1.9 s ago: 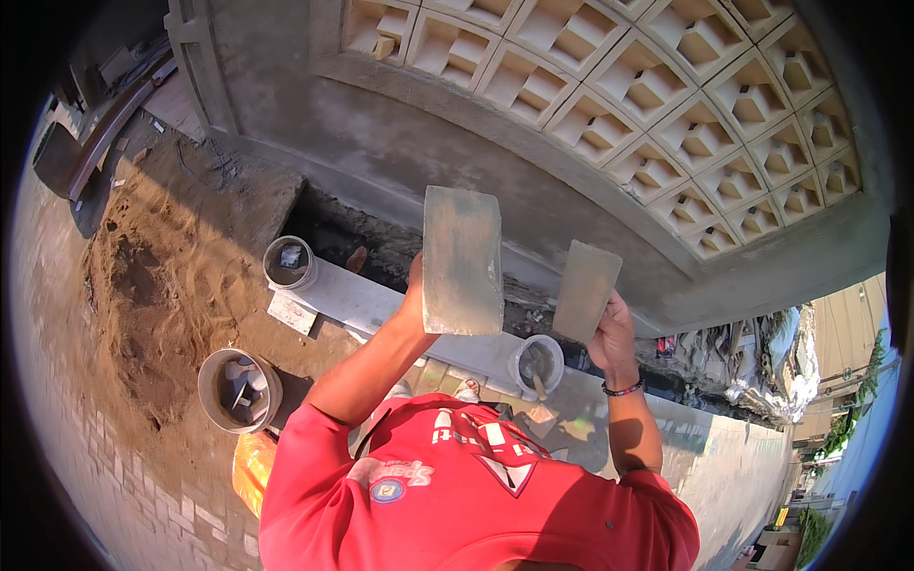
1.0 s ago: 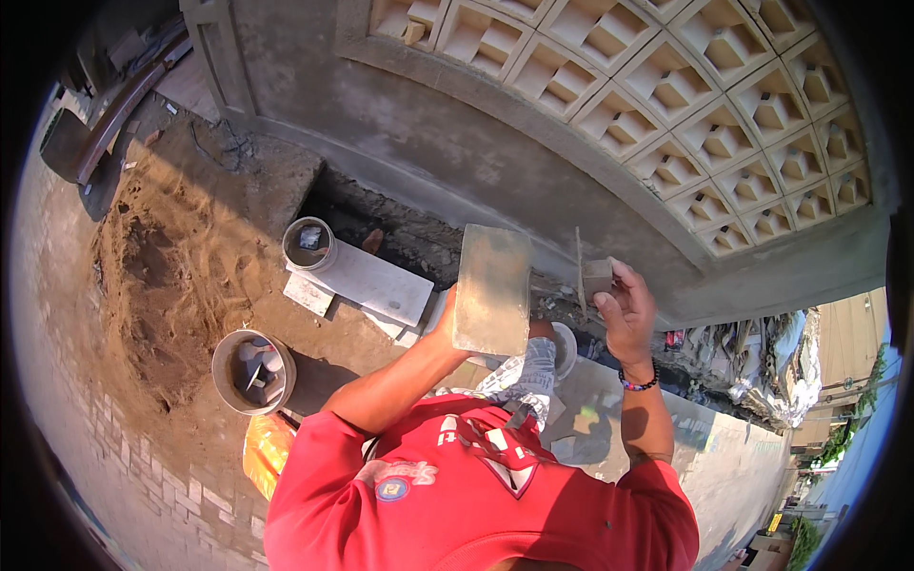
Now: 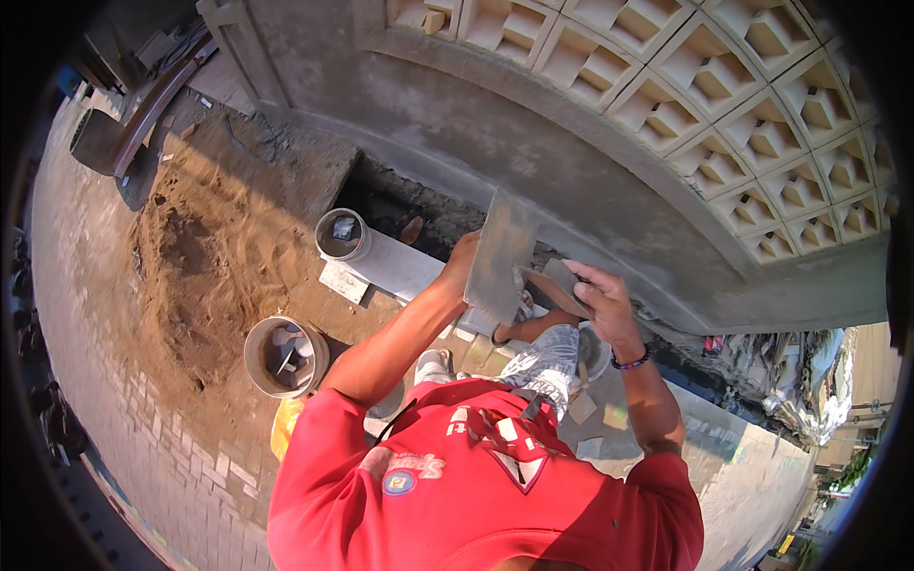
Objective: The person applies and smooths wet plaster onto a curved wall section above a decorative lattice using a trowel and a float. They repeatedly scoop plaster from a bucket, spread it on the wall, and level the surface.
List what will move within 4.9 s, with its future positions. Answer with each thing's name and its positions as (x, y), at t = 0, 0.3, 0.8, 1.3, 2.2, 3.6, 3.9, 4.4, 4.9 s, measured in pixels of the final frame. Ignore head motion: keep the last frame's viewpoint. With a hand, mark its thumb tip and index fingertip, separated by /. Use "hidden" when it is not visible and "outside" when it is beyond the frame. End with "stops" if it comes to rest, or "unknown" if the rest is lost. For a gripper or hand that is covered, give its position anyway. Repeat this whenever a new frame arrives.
large rectangular plastering float: (501, 257) (501, 247) (499, 212) (615, 69) outside outside outside outside outside
small rectangular plastering trowel: (556, 290) (545, 295) (583, 272) (656, 206) hidden hidden hidden hidden hidden
left hand: (504, 235)/(514, 239) (500, 227)/(510, 231) (494, 194)/(505, 193) (620, 65)/(592, 38) unknown
right hand: (579, 289)/(565, 266) (565, 294)/(552, 274) (597, 279)/(577, 269) (673, 225)/(656, 206) unknown

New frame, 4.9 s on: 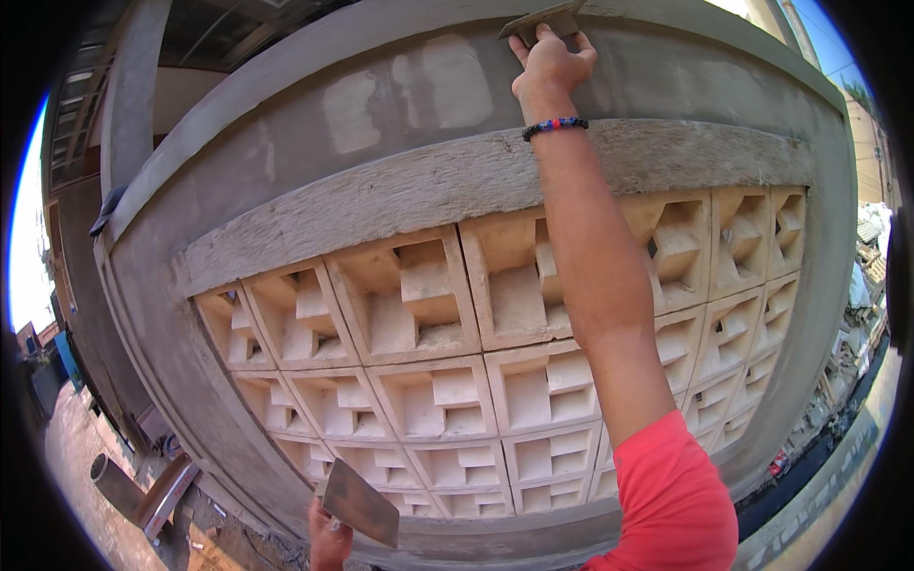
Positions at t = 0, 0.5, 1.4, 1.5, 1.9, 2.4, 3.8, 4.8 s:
large rectangular plastering float: (360, 502) (364, 506) (393, 488) (387, 490) (411, 462) (404, 473) (393, 489) (347, 503)
small rectangular plastering trowel: (540, 21) (600, 54) (594, 42) (580, 48) (476, 394) (463, 470) (506, 452) (541, 13)
left hand: (344, 509)/(343, 488) (353, 508)/(350, 492) (377, 494)/(375, 474) (372, 491)/(374, 473) (394, 460)/(412, 441) (390, 468)/(404, 455) (377, 482)/(388, 477) (331, 499)/(341, 492)
right hand: (544, 30)/(570, 33) (619, 70)/(607, 50) (613, 53)/(603, 40) (599, 62)/(587, 46) (500, 393)/(482, 358) (488, 467)/(464, 452) (526, 449)/(497, 439) (536, 22)/(557, 22)

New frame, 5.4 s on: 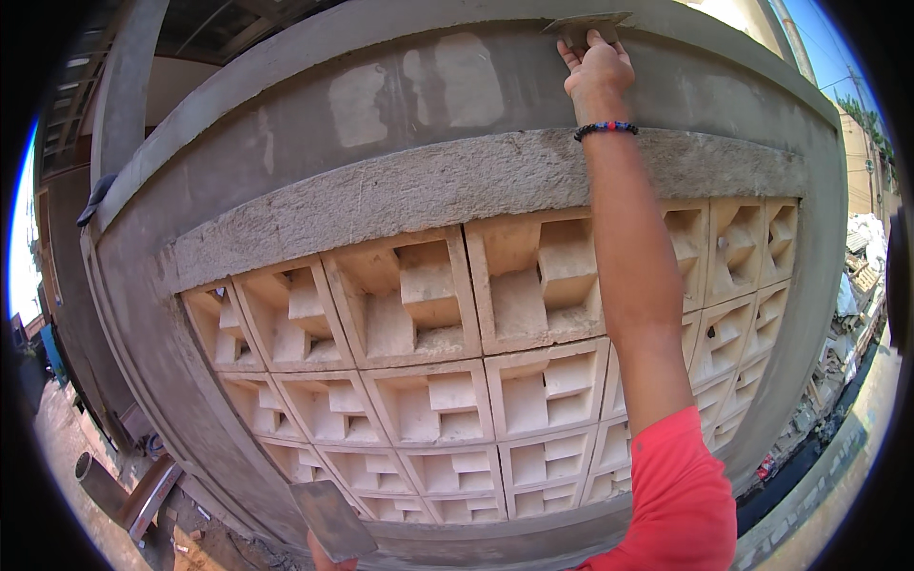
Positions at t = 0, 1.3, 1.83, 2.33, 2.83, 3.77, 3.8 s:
small rectangular plastering trowel: (587, 26) (584, 38) (527, 48) (636, 33) (657, 31) (599, 11) (581, 11)
right hand: (592, 35)/(599, 34) (580, 47)/(588, 46) (548, 54)/(535, 43) (643, 31)/(653, 22) (653, 22)/(663, 15) (615, 7)/outside (592, 5)/outside

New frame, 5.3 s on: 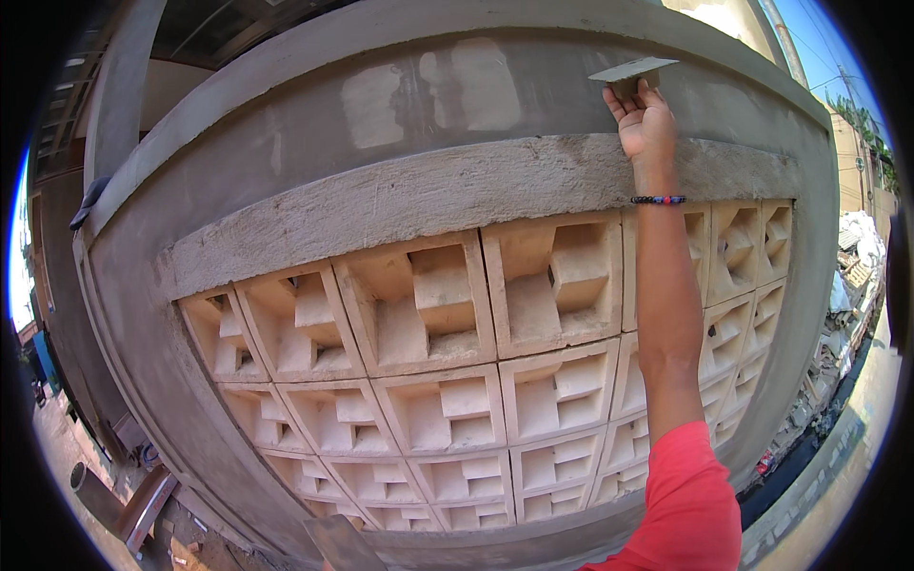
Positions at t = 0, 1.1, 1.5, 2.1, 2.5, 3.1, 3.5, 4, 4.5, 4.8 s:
large rectangular plastering float: hidden hidden hidden hidden hidden (396, 506) (429, 490) (406, 509) stops
small rectangular plastering trowel: (631, 73) (645, 60) (546, 43) (530, 35) (499, 66) (560, 187) (463, 466) (474, 496) (461, 471) (473, 504)
right hand: (641, 83)/(637, 76) (655, 71)/(649, 65) (568, 48)/(570, 48) (544, 39)/(551, 42) (514, 74)/(497, 64) (586, 211)/(557, 178) (480, 466)/(459, 440) (502, 483)/(476, 474) (476, 462)/(456, 447) (485, 497)/(465, 484)

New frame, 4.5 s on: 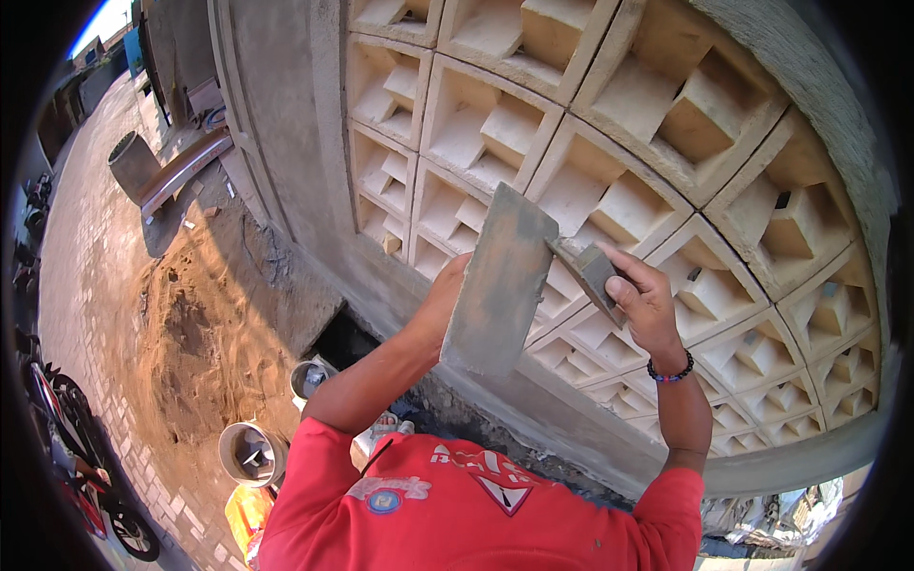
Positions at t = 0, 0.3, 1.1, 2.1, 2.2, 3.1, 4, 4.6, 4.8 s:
large rectangular plastering float: (498, 280) (497, 269) (446, 254) (405, 259) (402, 258) (410, 265) (436, 272) (420, 273) (401, 270)
small rectangular plastering trowel: (587, 278) (562, 319) hidden hidden hidden hidden hidden hidden hidden
left hand: (501, 263)/(519, 262) (494, 252)/(509, 248) (435, 233)/(454, 224) (385, 245)/(405, 237) (380, 249)/(399, 241) (391, 253)/(410, 247) (416, 257)/(437, 254) (401, 264)/(423, 261) (385, 259)/(406, 256)
right hand: (613, 284)/(599, 250) (583, 323)/(569, 292) unknown

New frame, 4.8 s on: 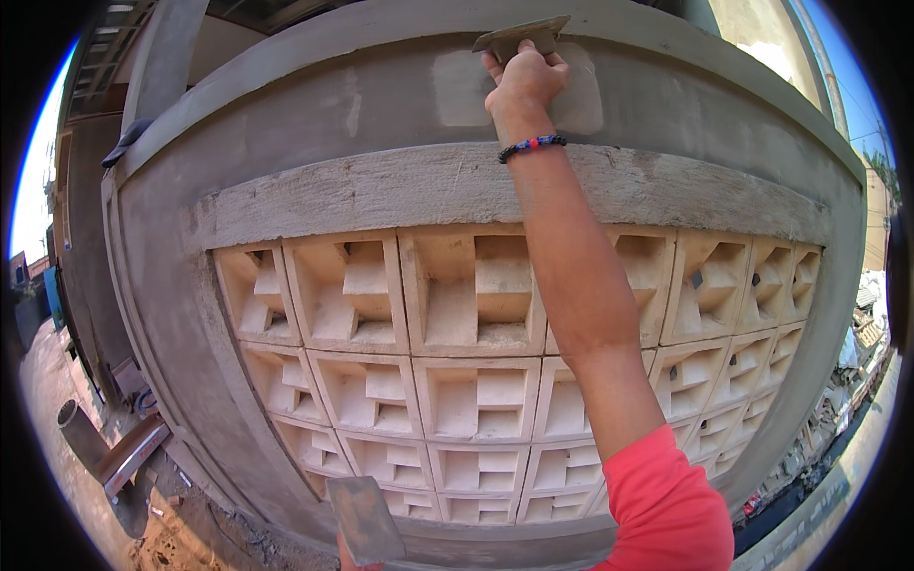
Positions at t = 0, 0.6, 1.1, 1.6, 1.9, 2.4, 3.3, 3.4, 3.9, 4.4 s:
large rectangular plastering float: (366, 520) (381, 510) (523, 527) (579, 510) (544, 505) (572, 534) (544, 545) (530, 557) outside outside
small rectangular plastering trowel: (521, 36) (572, 230) (672, 455) (616, 509) (615, 529) (636, 532) outside outside outside outside
left hand: (349, 517)/(363, 508) (367, 501)/(379, 495) (512, 517)/(526, 513) (569, 500)/(585, 497) (532, 494)/(553, 489) (587, 542)/(592, 529) (544, 536)/(558, 534) (530, 549)/(541, 548) outside outside
right hand: (526, 46)/(541, 50) (604, 243)/(579, 228) (692, 460)/(677, 440) (625, 522)/(630, 497) (626, 536)/(627, 517) (653, 525)/(631, 515) outside outside outside outside

